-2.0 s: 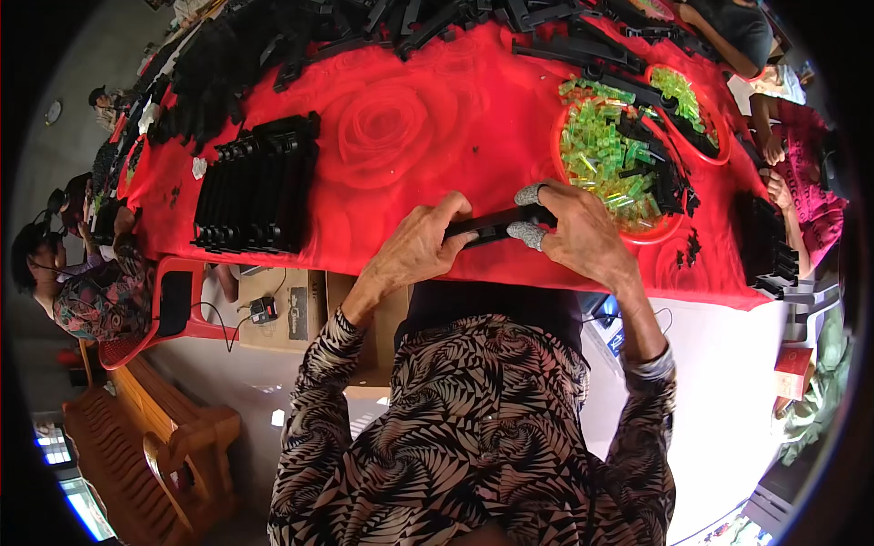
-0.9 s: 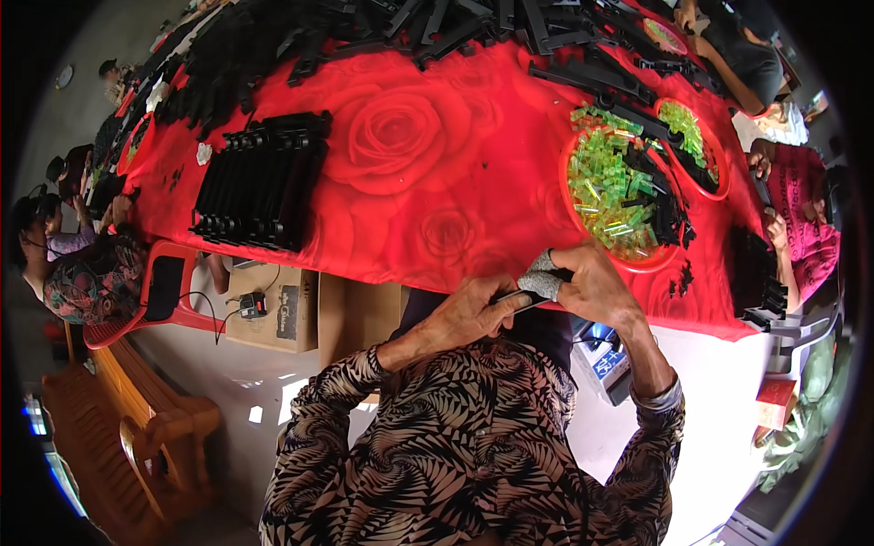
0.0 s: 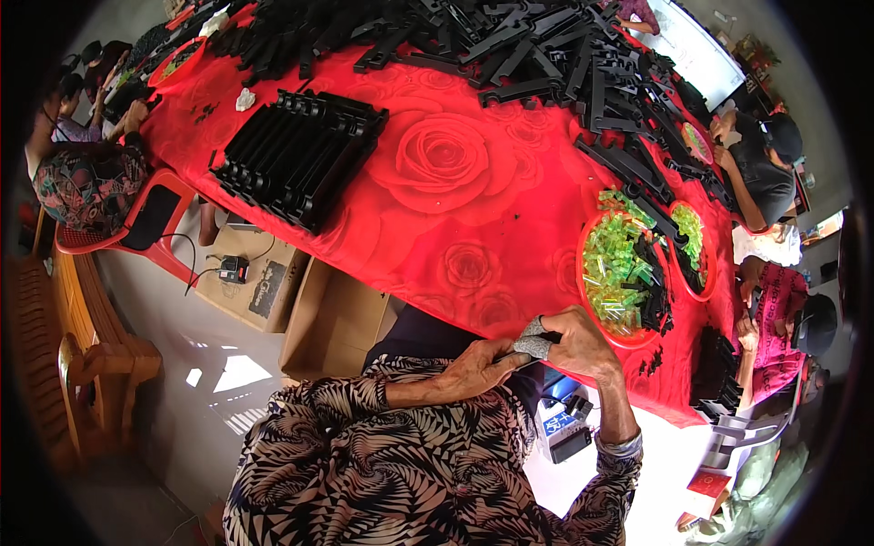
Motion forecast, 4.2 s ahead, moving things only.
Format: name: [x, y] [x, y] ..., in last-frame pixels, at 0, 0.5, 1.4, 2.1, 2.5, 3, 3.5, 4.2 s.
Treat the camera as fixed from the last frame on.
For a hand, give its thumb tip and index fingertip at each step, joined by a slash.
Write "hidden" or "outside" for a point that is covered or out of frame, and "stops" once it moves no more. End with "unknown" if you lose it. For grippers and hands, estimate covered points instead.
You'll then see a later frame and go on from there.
long black plastic housing: [519, 351] [515, 347] [513, 340] [480, 300] [469, 300] [465, 308] [469, 309] [467, 315]
left hand: [526, 357]/[517, 365] [520, 357]/[512, 351] [503, 316]/[510, 310] [473, 256]/[483, 244] [483, 266]/[491, 255] [486, 281]/[486, 267] [489, 292]/[485, 273] [484, 304]/[478, 282]
right hand: [527, 345]/[530, 341] [519, 345]/[523, 338] [564, 331]/[547, 322] [493, 345]/[503, 325] [472, 336]/[475, 327] [464, 349]/[467, 334] [462, 333]/[461, 335] [458, 331]/[449, 330]

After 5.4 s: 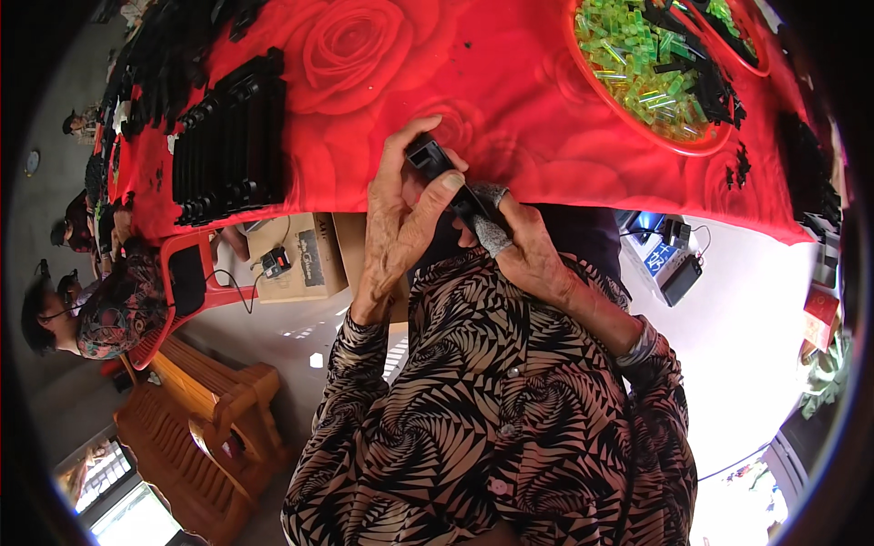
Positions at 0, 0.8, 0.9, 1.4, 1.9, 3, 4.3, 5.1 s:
long black plastic housing: [457, 188] [458, 188] [461, 190] [457, 184] [436, 191] [468, 150] [500, 151] [402, 145]
left hand: [450, 167]/[435, 121] [456, 168]/[431, 128] [462, 171]/[434, 131] [457, 167]/[441, 130] [377, 149]/[380, 130] [442, 155]/[479, 167] [471, 178]/[483, 174] [376, 153]/[405, 146]
right hand: [480, 223]/[465, 198] [471, 212]/[461, 213] [473, 206]/[458, 204] [470, 208]/[456, 198] [498, 245]/[497, 196] [511, 179]/[534, 109] [502, 220]/[501, 152] [569, 178]/[577, 141]

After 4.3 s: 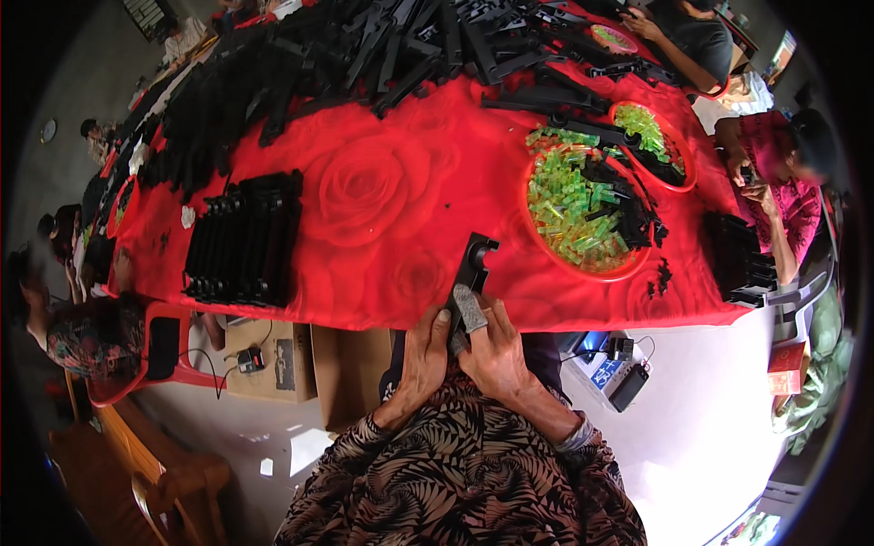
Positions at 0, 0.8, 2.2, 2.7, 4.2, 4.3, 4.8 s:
long black plastic housing: [466, 291] [396, 280] [229, 249] [219, 249] hidden hidden hidden
left hand: [442, 310]/[451, 308] [377, 283]/[396, 280] [250, 250]/[234, 244] [217, 284]/[208, 283] [421, 279]/[415, 274] [416, 247]/[410, 247] [392, 117]/[375, 93]
right hand: [464, 343]/[467, 292] [515, 311]/[521, 283] [517, 299]/[517, 291] [518, 296]/[517, 288] [510, 299]/[512, 288] [507, 296]/[511, 287] [497, 289]/[497, 276]

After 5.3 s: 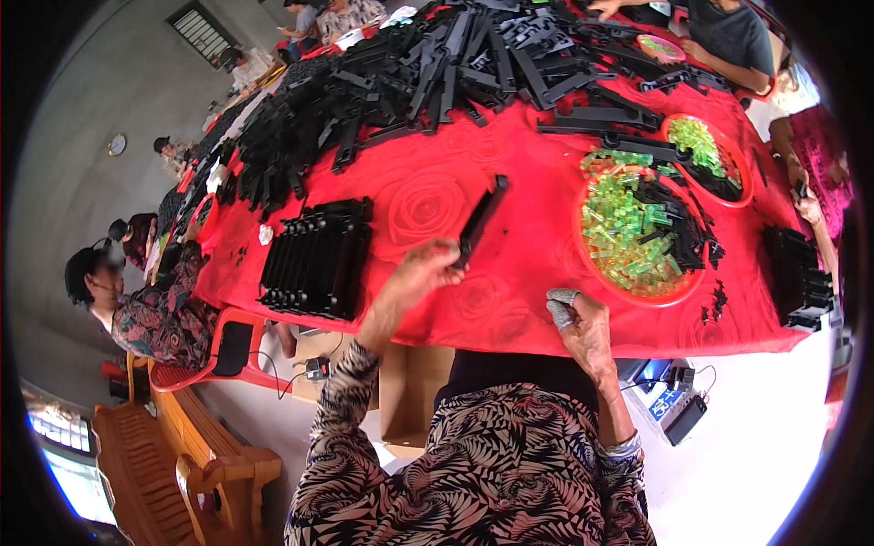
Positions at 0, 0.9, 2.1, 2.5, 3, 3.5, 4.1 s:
long black plastic housing with slot: [479, 221] [489, 253] [529, 291] stops
bunch of black plastic housings: hidden hidden hidden hidden [436, 92] [425, 108] [462, 111]
left hand: [452, 251]/[457, 246] [481, 303]/[484, 293] [448, 219]/[444, 214] [448, 174]/[435, 166] [455, 130]/[429, 111] [430, 109]/[398, 106] [461, 104]/[437, 115]
right hand: [555, 309]/[555, 297] [553, 309]/[553, 293] [602, 316]/[603, 301] [604, 335]/[600, 311] [605, 333]/[604, 314] [604, 343]/[601, 328] [603, 344]/[599, 328]

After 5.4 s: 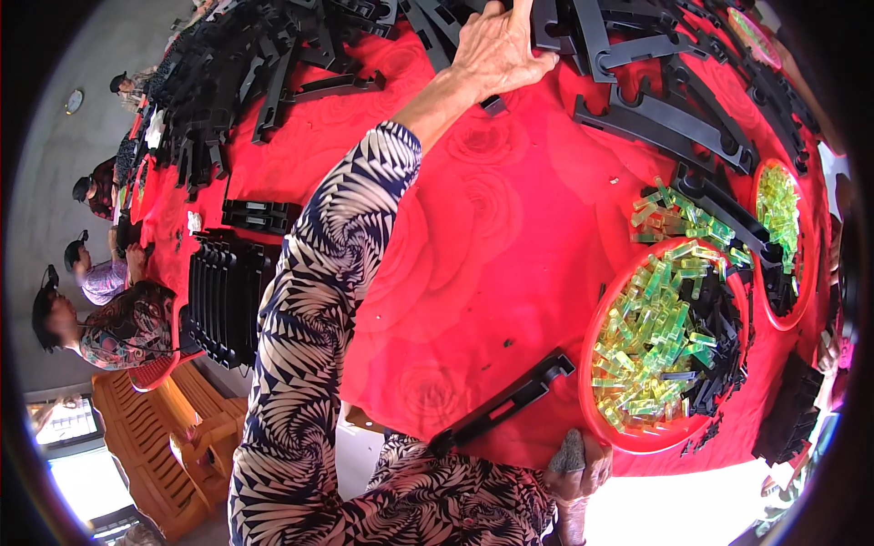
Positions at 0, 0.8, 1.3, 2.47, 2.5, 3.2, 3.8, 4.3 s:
bunch of black plastic housings: [451, 48] [412, 96] [417, 155] stops
small bunch of black plastic housings: hidden [495, 53] [495, 53] [516, 137] [510, 139] [497, 155] stops
long black plastic housing: hidden hidden hidden hidden hidden [437, 91] [471, 157] [451, 158]
left hand: [547, 54]/outside [493, 147]/[493, 112] [499, 79]/outside [479, 132]/[523, 126] [475, 136]/[520, 129] [470, 56]/[450, 47] [523, 101]/[479, 71] [413, 127]/[383, 99]
right hand: [572, 446]/[578, 433] [574, 437]/[579, 424] [572, 443]/[577, 426] [575, 440]/[581, 426] [575, 440]/[581, 425] [579, 438]/[583, 425] [584, 431]/[587, 422] [582, 427]/[587, 420]

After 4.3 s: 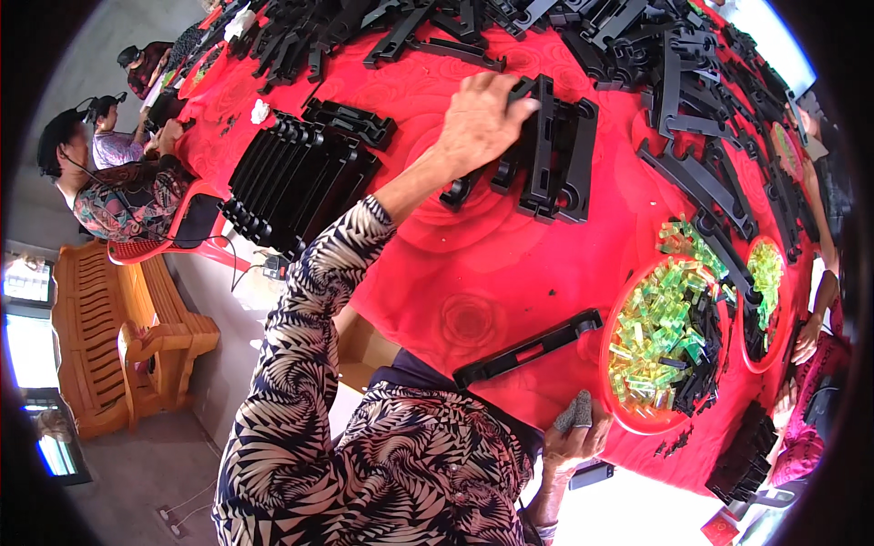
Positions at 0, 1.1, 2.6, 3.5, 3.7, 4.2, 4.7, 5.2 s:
long black plastic housing with slot: [529, 349] [529, 349] [529, 349] [529, 349] [529, 349] [539, 346] [522, 343] [503, 327]
long black plastic housing with slot: [457, 53] [425, 50] [487, 300] [491, 167] [501, 157] [486, 182] stops
left hand: [532, 108]/[513, 79] [477, 75]/[462, 65] [452, 354]/[454, 343] [479, 239]/[476, 232] [489, 229]/[489, 223] [514, 358]/[508, 327] [509, 373]/[497, 321] [481, 354]/[467, 320]
right hand: [580, 404]/[588, 395] [588, 394]/[595, 386] [582, 398]/[591, 394] [587, 396]/[593, 395] [581, 400]/[592, 395] [575, 404]/[587, 396] [579, 419]/[593, 412] [622, 384]/[640, 370]

